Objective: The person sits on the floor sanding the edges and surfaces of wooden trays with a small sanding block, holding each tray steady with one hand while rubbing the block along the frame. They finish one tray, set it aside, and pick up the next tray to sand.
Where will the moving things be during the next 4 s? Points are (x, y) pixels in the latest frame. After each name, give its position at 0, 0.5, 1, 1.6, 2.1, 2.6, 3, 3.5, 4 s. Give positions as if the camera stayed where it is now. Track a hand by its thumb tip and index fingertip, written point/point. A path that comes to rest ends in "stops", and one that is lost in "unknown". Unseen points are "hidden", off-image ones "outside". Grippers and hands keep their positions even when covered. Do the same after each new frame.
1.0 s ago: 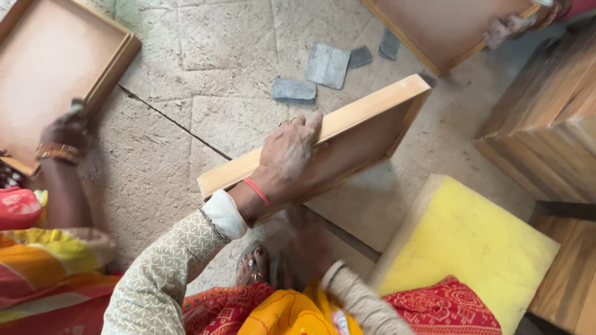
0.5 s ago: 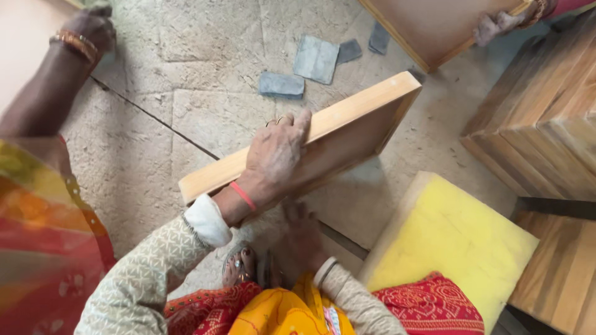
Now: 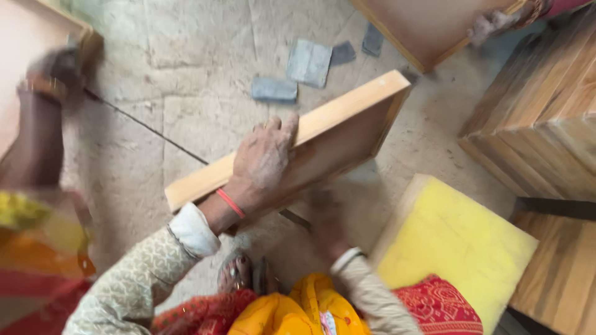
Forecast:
wooden tray: (298, 152) (300, 153) (306, 158) (313, 158) (345, 141) (359, 135) stops
small gray sanding block: hidden hidden (366, 163) (351, 174) (330, 183) (322, 190) (297, 205) (313, 192) (333, 182)
left hand: (301, 146)/(292, 119) (286, 144)/(294, 116) (284, 160)/(300, 122) (244, 201)/(241, 154) (283, 176)/(280, 135) (296, 173)/(293, 131) (294, 168)/(291, 128) (302, 169)/(296, 125) (300, 166)/(294, 125)
right hand: (310, 214)/(311, 191) (310, 213)/(318, 193) (358, 168)/(361, 157) (341, 186)/(347, 165) (325, 196)/(329, 177) (305, 204)/(314, 185) (287, 219)/(286, 202) (281, 213)/(285, 197) (319, 188)/(325, 175)

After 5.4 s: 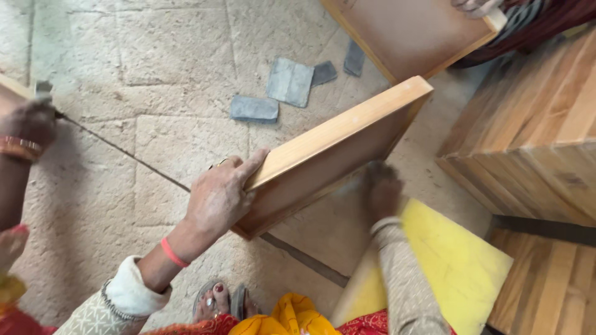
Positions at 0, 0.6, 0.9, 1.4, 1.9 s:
small gray sanding block: (370, 171) (358, 180) (356, 178) (310, 206) (263, 234)
right hand: (368, 179)/(369, 167) (365, 183)/(359, 169) (375, 173)/(367, 159) (359, 186)/(354, 171) (257, 253)/(254, 235)

